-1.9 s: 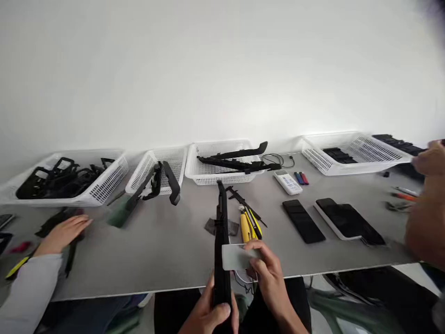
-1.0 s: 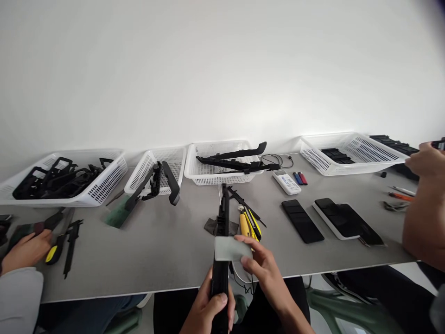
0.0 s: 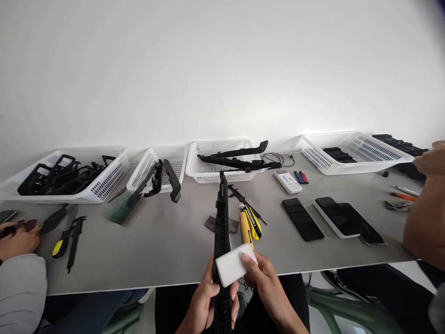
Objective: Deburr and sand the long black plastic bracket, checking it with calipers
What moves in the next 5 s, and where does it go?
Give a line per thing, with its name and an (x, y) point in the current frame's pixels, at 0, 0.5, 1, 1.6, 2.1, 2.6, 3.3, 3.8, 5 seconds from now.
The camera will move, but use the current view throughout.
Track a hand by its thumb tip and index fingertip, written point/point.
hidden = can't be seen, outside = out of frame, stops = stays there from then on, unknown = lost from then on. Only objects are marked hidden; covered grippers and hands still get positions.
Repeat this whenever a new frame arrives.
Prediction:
long black plastic bracket: (222, 249) (233, 259) (223, 254) (226, 248) (228, 248) (235, 241) (236, 243) (232, 241) (218, 246)
white and gray sanding sponge: (236, 264) (239, 296) (236, 281) (238, 277) (239, 288) (240, 274) (240, 278) (240, 275) (238, 303)
left hand: (220, 279)/(232, 260) (221, 268)/(238, 259) (215, 263)/(227, 250) (221, 260)/(231, 245) (220, 264)/(228, 248) (222, 261)/(232, 251) (226, 260)/(240, 257) (221, 259)/(233, 249) (210, 232)/(220, 230)
right hand: (243, 252)/(244, 269) (237, 278)/(244, 286) (235, 260)/(231, 276) (242, 250)/(242, 271) (237, 260)/(240, 280) (240, 254)/(243, 277) (243, 255)/(246, 280) (241, 253)/(246, 278) (233, 263)/(245, 285)

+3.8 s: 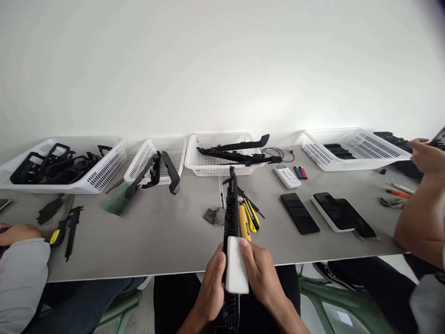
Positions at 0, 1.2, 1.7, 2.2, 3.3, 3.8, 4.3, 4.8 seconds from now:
long black plastic bracket: (231, 234) (216, 238) (213, 234) (210, 229) (148, 181) (161, 185) (198, 212) (200, 211)
white and gray sanding sponge: (238, 265) (236, 292) (236, 275) (239, 295) (236, 285) (237, 276) (241, 276) (235, 277)
left hand: (220, 250)/(231, 241) (209, 224)/(219, 223) unknown
right hand: (239, 245)/(243, 269) (232, 254)/(242, 275) (237, 251)/(241, 273) (235, 262)/(245, 284) (230, 258)/(239, 277) (230, 259)/(240, 272) (239, 256)/(240, 273) (233, 250)/(238, 267)

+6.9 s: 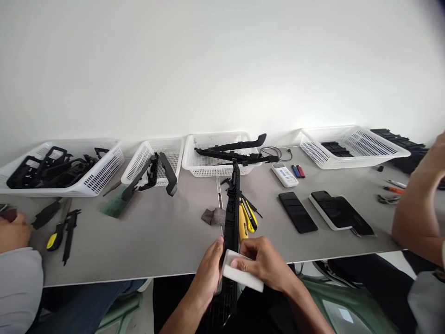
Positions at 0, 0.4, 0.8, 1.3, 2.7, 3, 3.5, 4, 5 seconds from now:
long black plastic bracket: (232, 238) (235, 236) (239, 242) (232, 241) (196, 218) (194, 218) (197, 215) (194, 208) (205, 224)
white and gray sanding sponge: (243, 271) (246, 264) (254, 263) (245, 280) (230, 285) (233, 275) (231, 276) (230, 281) (248, 272)
left hand: (224, 236)/(235, 245) (229, 241)/(236, 255) (228, 248)/(241, 253) (226, 244)/(237, 250) (195, 229)/(207, 228) (191, 222)/(204, 222) (193, 221)/(207, 221) (194, 228)/(209, 227) (199, 224)/(210, 227)
right hand: (230, 254)/(248, 259) (234, 249)/(251, 256) (240, 259)/(258, 257) (233, 271)/(250, 268) (223, 263)/(235, 281) (227, 254)/(243, 271) (225, 256)/(241, 276) (223, 267)/(240, 283) (241, 255)/(250, 269)

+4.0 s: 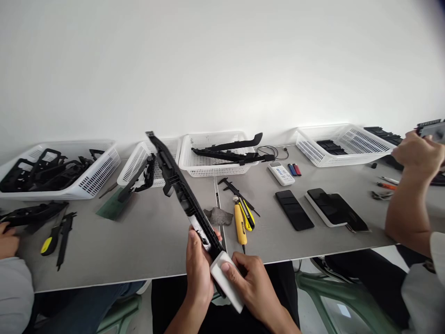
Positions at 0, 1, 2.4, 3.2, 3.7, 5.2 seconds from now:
long black plastic bracket: (191, 209) (203, 224) (135, 190) (208, 218) (214, 228) (220, 224)
white and gray sanding sponge: (228, 281) (246, 271) (234, 274) (237, 257) (239, 264) (238, 254)
left hand: (191, 229)/(207, 228) (197, 224)/(208, 227) (178, 239)/(184, 218) (205, 233)/(220, 229) (207, 225)/(222, 229) (216, 234)/(226, 232)
right hand: (221, 267)/(239, 283) (238, 254)/(248, 268) (226, 290)/(233, 257) (230, 270)/(233, 248) (232, 284)/(235, 253) (235, 265)/(235, 244)

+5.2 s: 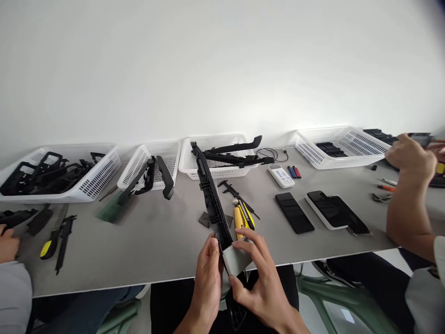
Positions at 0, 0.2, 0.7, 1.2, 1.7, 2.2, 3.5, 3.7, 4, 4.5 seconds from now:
long black plastic bracket: (219, 227) (224, 234) (234, 240) (234, 243) (228, 236) (227, 235) (225, 237) (229, 239) (235, 238) (237, 232)
white and gray sanding sponge: (237, 258) (240, 258) (241, 264) (249, 252) (249, 246) (246, 250) (241, 255) (247, 247) (252, 242) (247, 247)
left hand: (215, 237)/(226, 235) (216, 239)/(229, 237) (228, 238)/(242, 246) (226, 240)/(239, 239) (226, 248)/(236, 240) (226, 249)/(235, 243) (223, 257)/(230, 242) (227, 261)/(234, 245) (232, 265)/(243, 254) (243, 273)/(238, 243)
right hand: (235, 269)/(234, 247) (238, 271)/(236, 249) (239, 284)/(232, 258) (241, 269)/(240, 245) (240, 260)/(243, 239) (241, 267)/(241, 245) (234, 267)/(237, 246) (239, 257)/(243, 239) (245, 251)/(248, 233) (241, 254)/(245, 238)

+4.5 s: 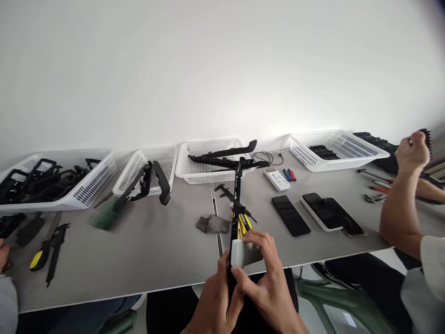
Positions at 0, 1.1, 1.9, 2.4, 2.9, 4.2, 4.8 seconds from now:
long black plastic bracket: (234, 237) hidden (213, 253) (217, 256) (212, 251) (225, 246) (215, 245)
white and gray sanding sponge: (245, 252) (233, 264) (232, 287) (234, 292) (234, 301) (239, 305) (247, 285)
right hand: (239, 259)/(242, 243) (228, 277)/(229, 257) (221, 304)/(222, 274) (223, 314)/(223, 280) (223, 329)/(224, 286) (227, 327)/(226, 285) (235, 298)/(238, 270)

